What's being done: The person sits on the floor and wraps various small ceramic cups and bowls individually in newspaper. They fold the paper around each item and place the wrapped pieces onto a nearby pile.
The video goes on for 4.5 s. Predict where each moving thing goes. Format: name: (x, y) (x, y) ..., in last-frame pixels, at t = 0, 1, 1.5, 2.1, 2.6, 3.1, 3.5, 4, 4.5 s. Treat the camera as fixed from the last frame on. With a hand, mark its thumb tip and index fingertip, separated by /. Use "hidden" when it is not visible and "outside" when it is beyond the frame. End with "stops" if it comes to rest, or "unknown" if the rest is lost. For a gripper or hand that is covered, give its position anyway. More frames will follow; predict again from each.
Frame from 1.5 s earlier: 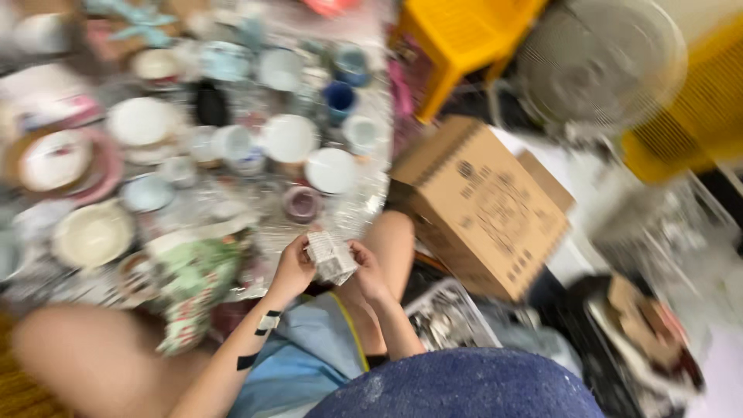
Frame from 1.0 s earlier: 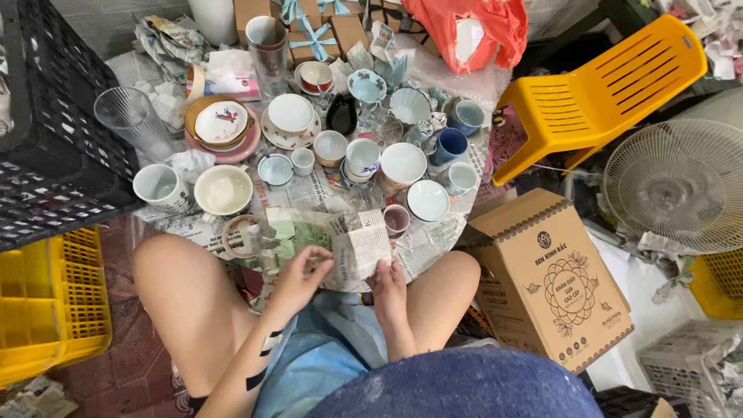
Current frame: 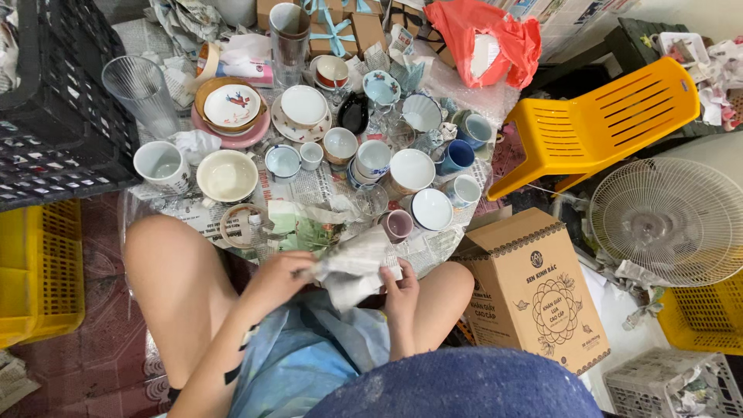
newspaper sheet with blue headline: (354, 268) (333, 280) (338, 281) (347, 292) (366, 302) (369, 302) (356, 312) (357, 325) (357, 325)
newspaper sheet with green and red print: (300, 229) (300, 229) (300, 229) (300, 229) (304, 226) (303, 266) (303, 266) (320, 274) (372, 270)
small cup with teal glazed center: hidden hidden hidden hidden hidden (306, 235) (306, 235) (315, 236) (305, 201)
left hand: (314, 275)/(319, 268) (346, 292)/(335, 275) (345, 286)/(335, 275) (286, 246)/(281, 243) (298, 258)/(281, 229) (349, 310)/(356, 294) (362, 333)/(362, 313) (319, 259)/(316, 204) (309, 222)/(300, 172)
right hand: (383, 269)/(388, 261) (347, 281)/(349, 283) (357, 281)/(348, 282) (418, 259)/(414, 257) (422, 276)/(432, 274) (398, 259)/(401, 252) (364, 263)/(378, 264) (368, 272)/(375, 270) (420, 298)/(417, 295)

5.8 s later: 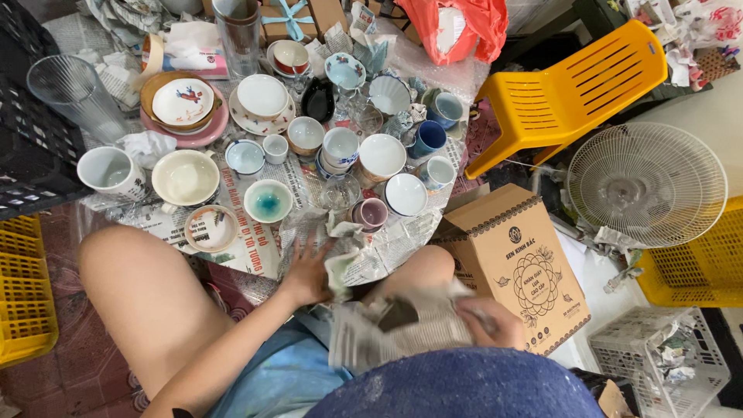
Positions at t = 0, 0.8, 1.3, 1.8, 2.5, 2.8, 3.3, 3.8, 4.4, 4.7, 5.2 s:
newspaper sheet with blue headline: (397, 327) (295, 283) (301, 291) (287, 281) (297, 288) (282, 279) stops
newspaper sheet with green and red print: (334, 258) (319, 231) hidden hidden hidden (299, 319) (299, 319) hidden hidden hidden (325, 302)
small cup with teal glazed center: (268, 202) (268, 202) (268, 202) (268, 202) (268, 202) (268, 202) (266, 207) (219, 195) (314, 254) stops
left hand: (326, 298)/(322, 282) (328, 283)/(329, 267) (234, 251)/(233, 235) (319, 286)/(319, 253) (293, 260)/(296, 232) (261, 240)/(279, 185) (272, 206)/(259, 180) (250, 212)/(216, 173) (324, 278)/(312, 227) (329, 279)/(313, 227) (325, 278)/(307, 224)
right hand: (457, 307)/(457, 296) (355, 257)/(353, 241) (343, 264)/(367, 243) (327, 280)/(329, 264) (294, 276)/(309, 239) (289, 280)/(305, 239) (301, 265)/(312, 229) (300, 261)/(323, 222) (337, 252)/(336, 233) (353, 267)/(376, 249) (338, 250)/(343, 249)

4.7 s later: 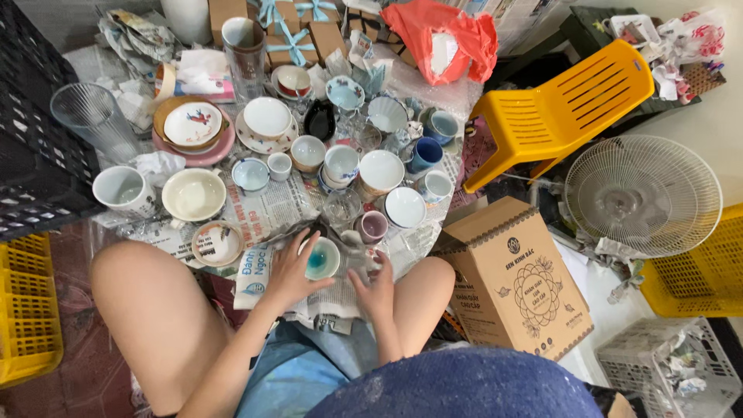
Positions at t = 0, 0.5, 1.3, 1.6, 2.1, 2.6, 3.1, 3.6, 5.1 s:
newspaper sheet with blue headline: (290, 282) (287, 280) (281, 264) (278, 262) (277, 259) (276, 251) (281, 244) (281, 238) (279, 226)
newspaper sheet with green and red print: hidden (327, 306) (321, 243) (321, 263) (316, 259) (309, 253) (313, 241) (317, 240) (294, 257)
left hand: (330, 283)/(314, 232) (326, 282)/(309, 229) (318, 291)/(322, 246) (305, 295)/(318, 248) (312, 283)/(319, 254) (297, 288)/(309, 257) (316, 280)/(314, 261) (314, 266)/(310, 262) (268, 279)/(230, 261)
right hand: (354, 271)/(376, 254) (339, 255)/(344, 254) (321, 269)/(321, 266) (340, 286)/(322, 268) (334, 287)/(328, 276) (322, 262)/(327, 249) (319, 261)/(320, 249) (325, 275)/(324, 254) (306, 274)/(312, 265)

